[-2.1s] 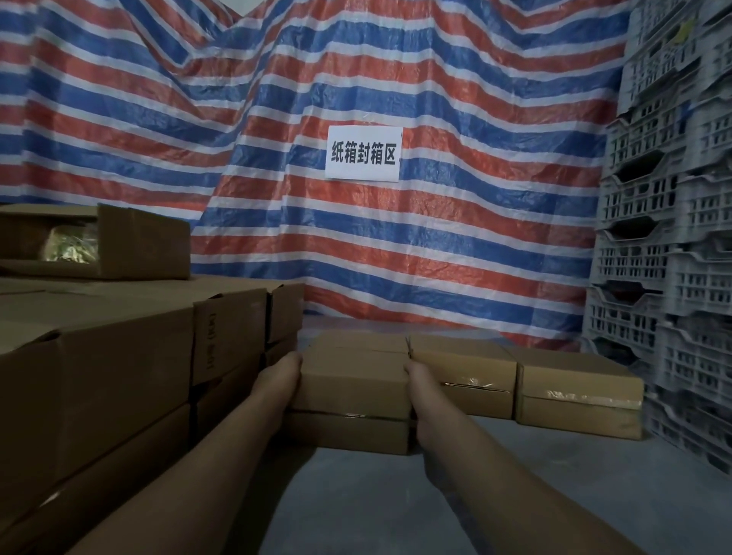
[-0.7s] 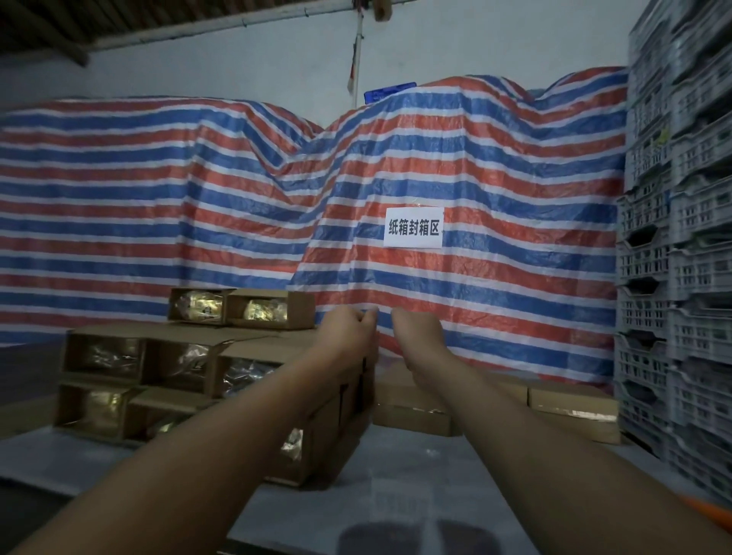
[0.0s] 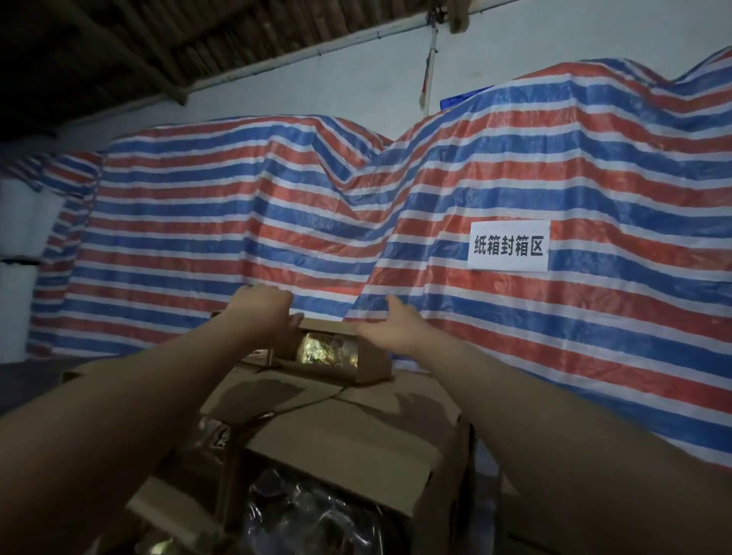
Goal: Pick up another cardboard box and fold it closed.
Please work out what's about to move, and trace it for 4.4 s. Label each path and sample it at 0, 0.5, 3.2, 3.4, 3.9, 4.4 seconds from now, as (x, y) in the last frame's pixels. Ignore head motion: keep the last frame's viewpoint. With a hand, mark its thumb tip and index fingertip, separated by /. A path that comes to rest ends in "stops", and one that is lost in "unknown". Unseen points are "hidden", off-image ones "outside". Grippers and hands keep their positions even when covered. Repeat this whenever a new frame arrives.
cardboard box: (335, 352) (323, 353) outside outside outside outside
left hand: (306, 308)/(288, 309) (295, 335)/(301, 309) outside outside outside outside
right hand: (346, 318)/(378, 296) (346, 344)/(348, 334) outside outside outside outside

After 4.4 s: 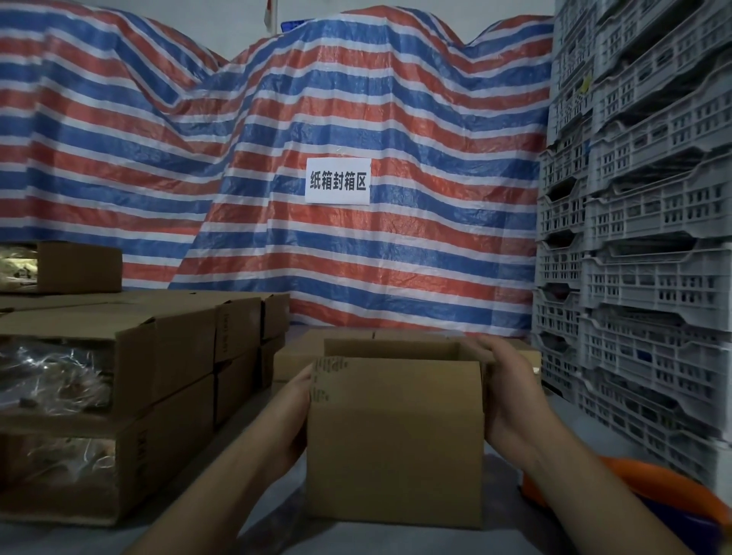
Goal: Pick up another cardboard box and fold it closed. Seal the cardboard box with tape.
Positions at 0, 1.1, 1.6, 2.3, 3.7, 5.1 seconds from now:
cardboard box: (396, 433) (395, 432) (396, 433) (397, 439) (399, 455) (400, 450)
orange and blue tape dispenser: (652, 503) (652, 503) (652, 503) (652, 503) (652, 503) (479, 316)
left hand: (338, 375)/(351, 382) (341, 360)/(362, 380) (334, 379)/(348, 387) (341, 370)/(357, 375) (432, 407)/(422, 373) (395, 351)/(396, 361)
right hand: (466, 333)/(433, 342) (461, 336)/(433, 358) (443, 361)/(434, 382) (453, 353)/(428, 366) (440, 385)/(425, 383) (452, 254)/(453, 295)

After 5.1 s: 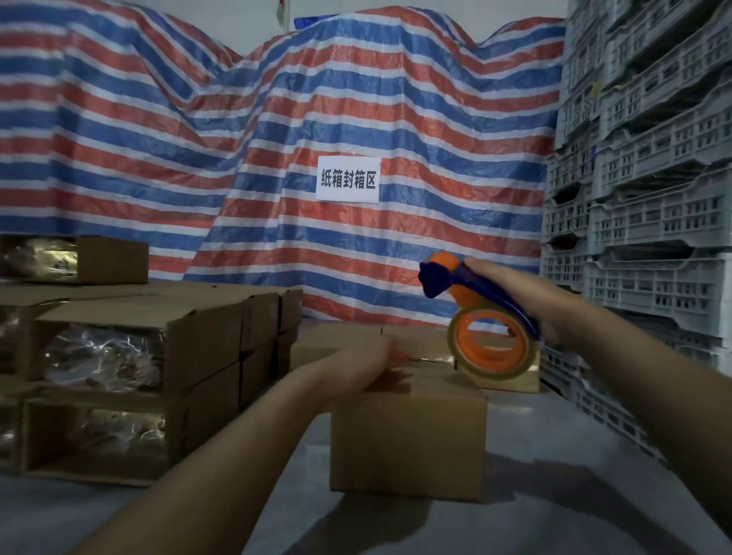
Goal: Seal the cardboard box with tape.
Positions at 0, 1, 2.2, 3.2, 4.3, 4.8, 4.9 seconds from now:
orange and blue tape dispenser: (483, 317) (436, 333) (447, 345) (443, 348) (547, 362) stops
left hand: (407, 346)/(407, 354) (373, 325)/(385, 332) (311, 360)/(309, 371) (324, 411)/(325, 423) (349, 369)/(347, 381) (455, 405)/(432, 378) (454, 405)/(434, 381)
right hand: (461, 261)/(460, 297) (407, 283)/(413, 311) (396, 311)/(423, 329) (390, 321)/(413, 333) (478, 341)/(515, 346) (478, 341)/(516, 350) (479, 340)/(518, 352)

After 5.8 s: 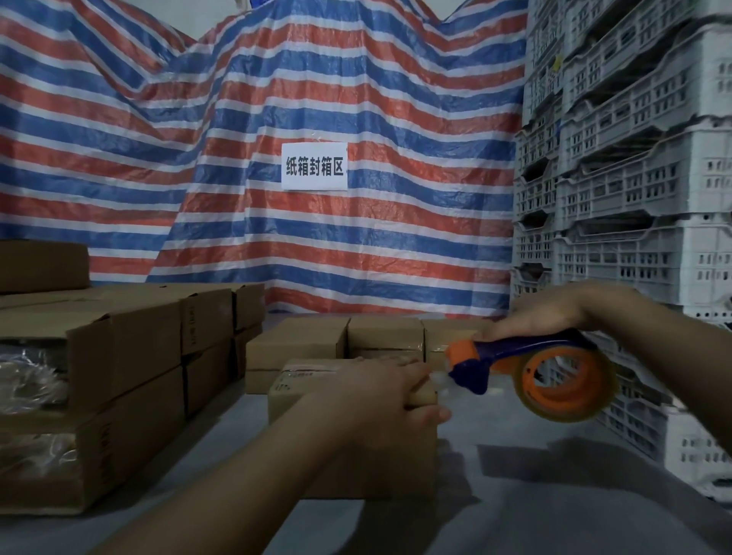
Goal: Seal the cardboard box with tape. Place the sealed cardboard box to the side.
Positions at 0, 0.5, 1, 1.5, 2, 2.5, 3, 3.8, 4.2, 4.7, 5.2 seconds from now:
cardboard box: (357, 433) (359, 434) (359, 432) (359, 431) (360, 432) (369, 411) (393, 397) (390, 370) (390, 364) (388, 356) (388, 356)
orange and blue tape dispenser: (538, 371) (526, 382) (515, 435) (568, 456) (568, 456) (568, 456) (568, 456) (568, 456) (568, 456) (568, 456) hidden
left hand: (446, 408)/(438, 365) (446, 407)/(439, 363) (446, 411)/(437, 380) (445, 403)/(440, 368) (383, 324)/(369, 294) (320, 369)/(317, 362) (351, 338)/(355, 359) (358, 324)/(346, 321) (352, 329)/(341, 325) (284, 280)/(272, 298) (6, 176)/outside
right hand: (468, 336)/(495, 348) (455, 362)/(490, 364) (479, 407)/(533, 418) (438, 306)/(416, 324) (430, 330)/(401, 357) (398, 371)/(405, 378) (416, 342)/(434, 365) (419, 320)/(426, 325) (417, 302)/(424, 318) (354, 282)/(360, 303) (126, 169)/(144, 220)

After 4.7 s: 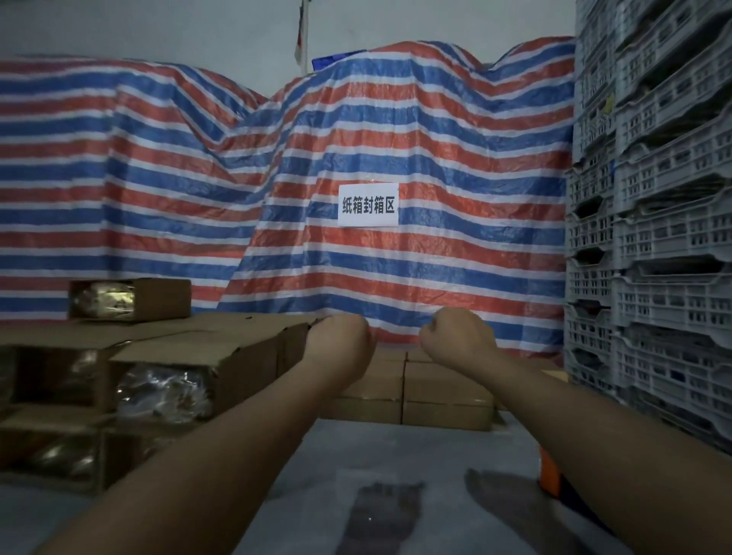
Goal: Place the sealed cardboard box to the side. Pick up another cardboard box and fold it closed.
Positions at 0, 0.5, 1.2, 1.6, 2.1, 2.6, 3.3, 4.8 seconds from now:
cardboard box: (129, 299) (129, 299) (129, 299) (151, 305) (151, 310) (161, 296) (233, 283) (412, 445)
left hand: (373, 323)/(360, 338) (224, 260)/(190, 299) (97, 264)/(82, 274) (88, 288)/(87, 271) (82, 300)/(87, 288) (87, 270)/(94, 263) (149, 210)/(150, 214) (384, 374)/(389, 386)
right hand: (429, 325)/(435, 344) (296, 253)/(316, 293) (145, 270)/(158, 259) (109, 272)/(121, 262) (142, 289)/(146, 289) (152, 254)/(156, 266) (243, 211)/(243, 224) (452, 376)/(449, 383)

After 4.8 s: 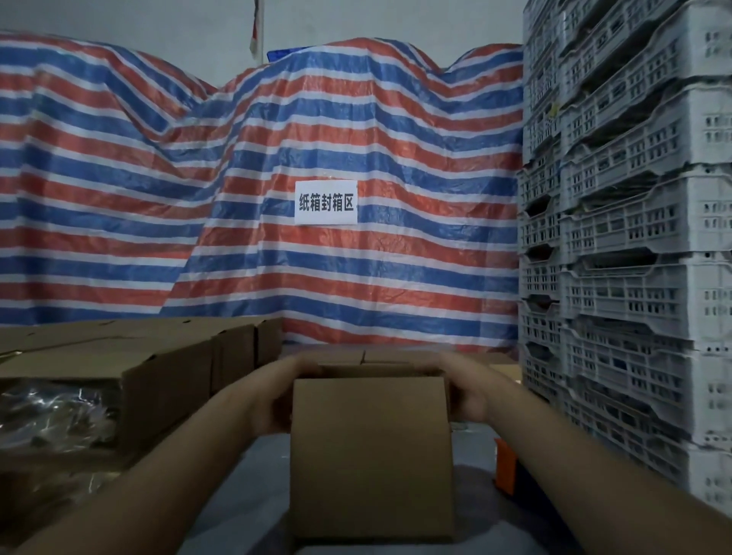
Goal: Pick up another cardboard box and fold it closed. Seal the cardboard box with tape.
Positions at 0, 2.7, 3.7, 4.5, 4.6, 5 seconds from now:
cardboard box: (372, 450) (383, 445) (385, 452) (384, 460) stops
left hand: (330, 377)/(336, 390) (318, 368)/(350, 397) (331, 394)/(319, 366) (328, 390)/(337, 401) (324, 378)/(334, 395) (430, 435)/(416, 396)
right hand: (406, 375)/(402, 383) (414, 385)/(414, 401) (415, 397)/(409, 372) (417, 396)/(405, 395) stops

